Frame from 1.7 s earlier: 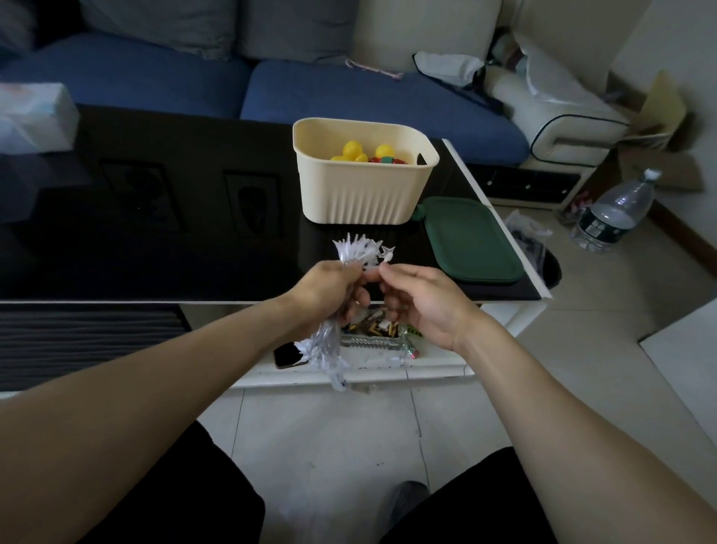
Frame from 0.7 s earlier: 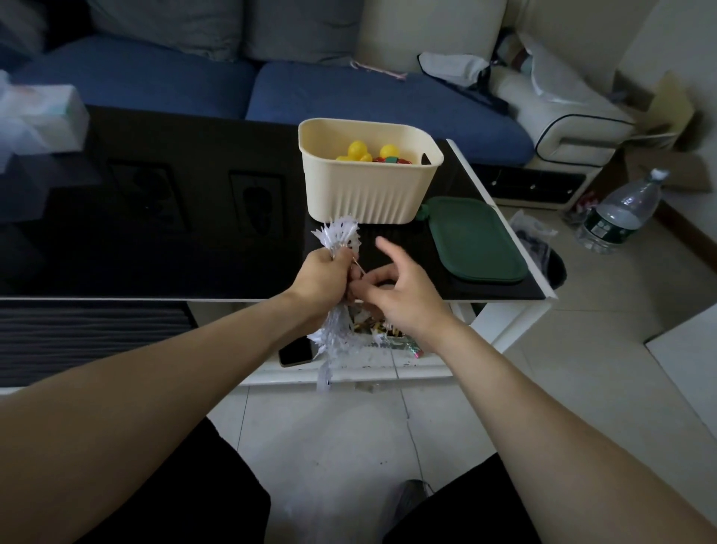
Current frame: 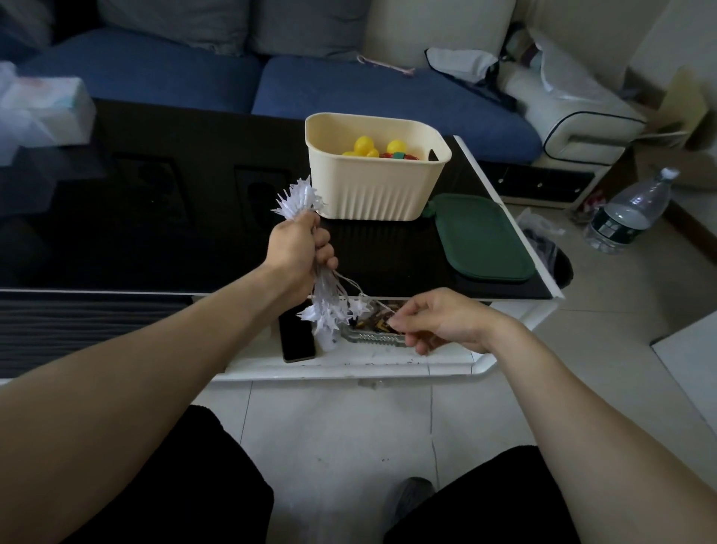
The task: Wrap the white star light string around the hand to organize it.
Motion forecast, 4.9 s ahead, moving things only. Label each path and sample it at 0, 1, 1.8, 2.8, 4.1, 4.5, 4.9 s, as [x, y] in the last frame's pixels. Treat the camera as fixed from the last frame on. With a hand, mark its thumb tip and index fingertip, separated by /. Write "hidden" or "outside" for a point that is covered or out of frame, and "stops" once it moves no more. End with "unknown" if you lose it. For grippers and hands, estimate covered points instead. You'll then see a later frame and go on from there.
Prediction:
white star light string: [316, 267] [362, 327] [331, 278] [418, 335] [510, 439] [507, 459] [506, 455]
left hand: [312, 221]/[317, 226] [385, 290]/[392, 311] [339, 234]/[344, 249] [437, 304]/[441, 328] [539, 419]/[550, 434] [530, 431]/[540, 437] [531, 432]/[541, 437]
right hand: [390, 327]/[396, 331] [381, 327]/[403, 306] [370, 299]/[363, 315] [438, 301]/[447, 307] [577, 477]/[589, 473] outside outside

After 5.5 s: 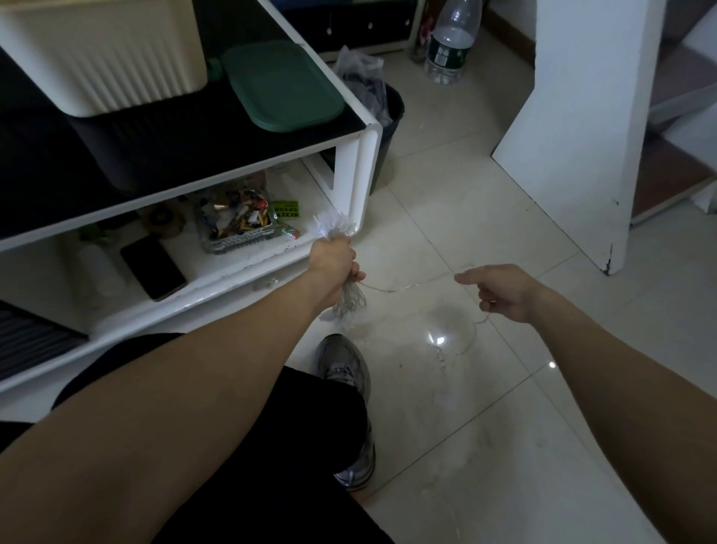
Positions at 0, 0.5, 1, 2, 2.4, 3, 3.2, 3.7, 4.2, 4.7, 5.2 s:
white star light string: [342, 271] [357, 264] [307, 172] [135, 211] [133, 211] [133, 195] [139, 198] [70, 166] [58, 166] [128, 184] [150, 215]
left hand: [343, 243]/[352, 241] [358, 226]/[367, 233] [308, 125]/[328, 143] [140, 155]/[159, 184] [137, 155]/[159, 182] [124, 129]/[148, 163] [122, 133]/[153, 162] [22, 108]/[71, 127] [20, 103]/[19, 108] [120, 134]/[130, 140] [163, 168]/[171, 178]
right hand: [453, 281]/[459, 278] [447, 214]/[447, 233] [360, 133]/[352, 144] [144, 153]/[146, 172] [123, 148]/[133, 163] [137, 133]/[130, 140] [140, 142]/[121, 130] [153, 172]/[147, 176] [189, 180]/[212, 201] [162, 184]/[162, 171] [153, 214]/[186, 180]

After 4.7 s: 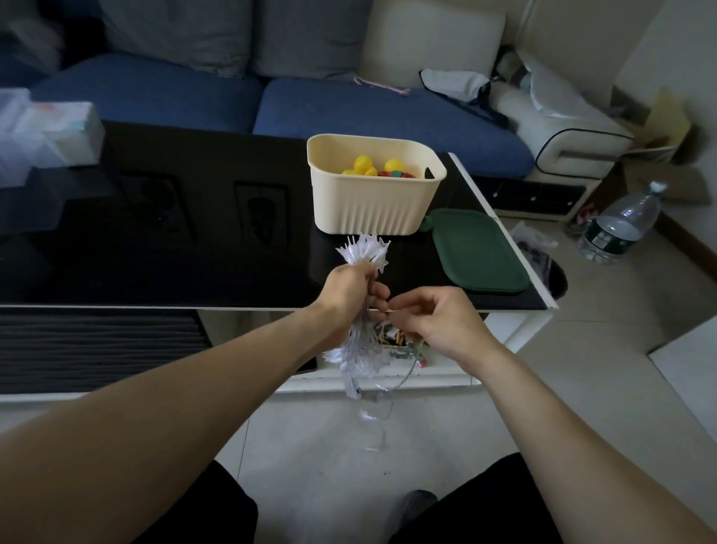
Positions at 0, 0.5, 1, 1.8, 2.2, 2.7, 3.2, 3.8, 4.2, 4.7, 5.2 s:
white star light string: [361, 308] [364, 337] [359, 300] [369, 316] [352, 306] [330, 271] [308, 269] [350, 303] [349, 339] [339, 300] [339, 312]
left hand: [371, 271]/[379, 280] [384, 301]/[391, 314] [371, 259]/[372, 268] [389, 279]/[388, 311] [370, 269]/[366, 293] [330, 234]/[350, 260] [307, 234]/[309, 234] [357, 262]/[375, 286] [377, 306]/[383, 326] [361, 264]/[357, 298] [362, 276]/[368, 295]
right hand: [385, 317]/[390, 308] [371, 340]/[403, 321] [372, 316]/[378, 335] [387, 282]/[390, 288] [362, 323]/[370, 265] [386, 291]/[396, 304] [395, 322]/[403, 338] [370, 325]/[380, 313] [357, 337]/[389, 320] [366, 286]/[359, 311] [376, 275]/[371, 273]

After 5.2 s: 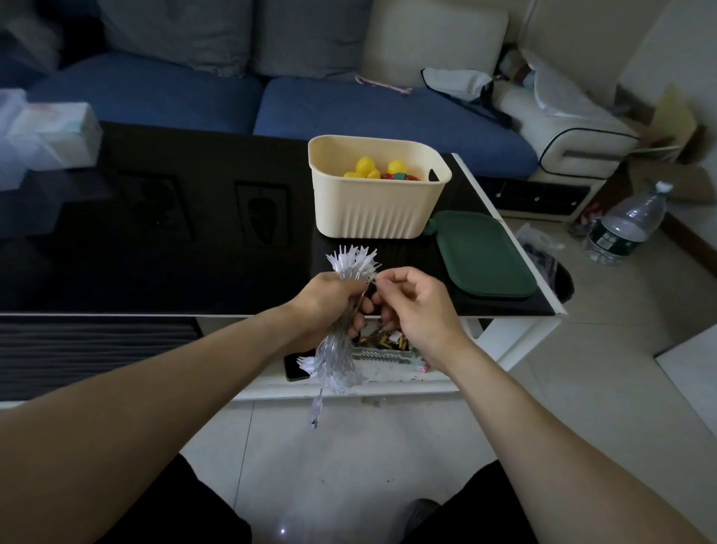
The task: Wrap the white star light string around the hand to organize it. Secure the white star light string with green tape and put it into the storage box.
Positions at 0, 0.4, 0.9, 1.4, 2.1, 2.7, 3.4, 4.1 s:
white star light string: [342, 321] [343, 318] [357, 328] [328, 297] [335, 288] [354, 294] [330, 308] [317, 272]
left hand: [365, 283]/[372, 303] [361, 277]/[369, 291] [369, 277]/[386, 303] [333, 256]/[339, 263] [328, 240]/[339, 249] [342, 240]/[357, 257] [334, 256]/[363, 290] [316, 234]/[328, 251]
right hand: [380, 282]/[375, 280] [381, 285]/[374, 285] [374, 288]/[375, 293] [362, 299]/[361, 300] [387, 275]/[382, 272] [342, 291]/[345, 323] [335, 258]/[335, 302] [430, 242]/[424, 236]

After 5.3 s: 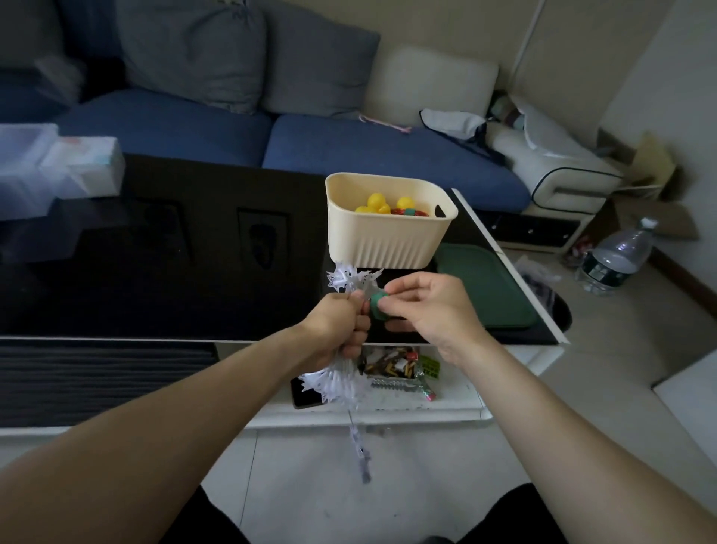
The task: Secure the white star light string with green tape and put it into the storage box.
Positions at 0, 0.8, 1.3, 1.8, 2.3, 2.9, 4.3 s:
white star light string: [344, 334] [344, 324] [344, 325] [356, 326] [355, 333] [352, 329] [345, 334]
green tape roll: [381, 304] [390, 309] [400, 339] [380, 340] [400, 335] [402, 337] [372, 340]
left hand: [356, 291]/[365, 309] [365, 285]/[350, 306] [364, 289]/[355, 305] [377, 303]/[368, 323] [379, 314]/[364, 330] [371, 310]/[362, 324] [360, 339]/[359, 340]
right hand: [378, 306]/[384, 296] [398, 303]/[396, 294] [380, 320]/[383, 340] [380, 337]/[367, 341] [377, 349]/[380, 344] [378, 328]/[384, 313] [341, 326]/[356, 320]

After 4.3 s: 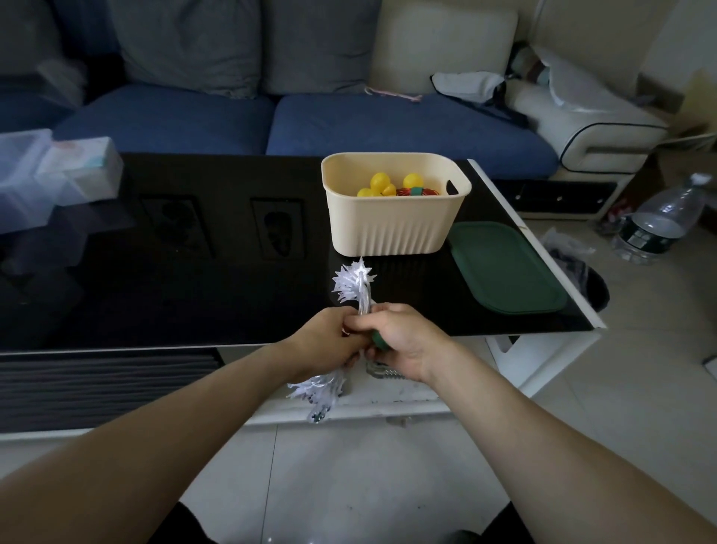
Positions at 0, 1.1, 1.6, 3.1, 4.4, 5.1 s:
white star light string: [347, 334] [355, 334] [358, 327] [356, 322] [361, 379] [347, 363]
green tape roll: [378, 339] [399, 341] [399, 342] [388, 332] [410, 333] [385, 321]
left hand: [365, 338]/[364, 340] [367, 323]/[365, 343] [366, 319]/[368, 335] [367, 302]/[377, 318] [397, 349]/[380, 369] [380, 313]/[377, 345]
right hand: [343, 326]/[358, 319] [368, 325]/[384, 316] [368, 320]/[370, 323] [365, 310]/[368, 313] [390, 316]/[388, 340] [389, 329]/[376, 305]

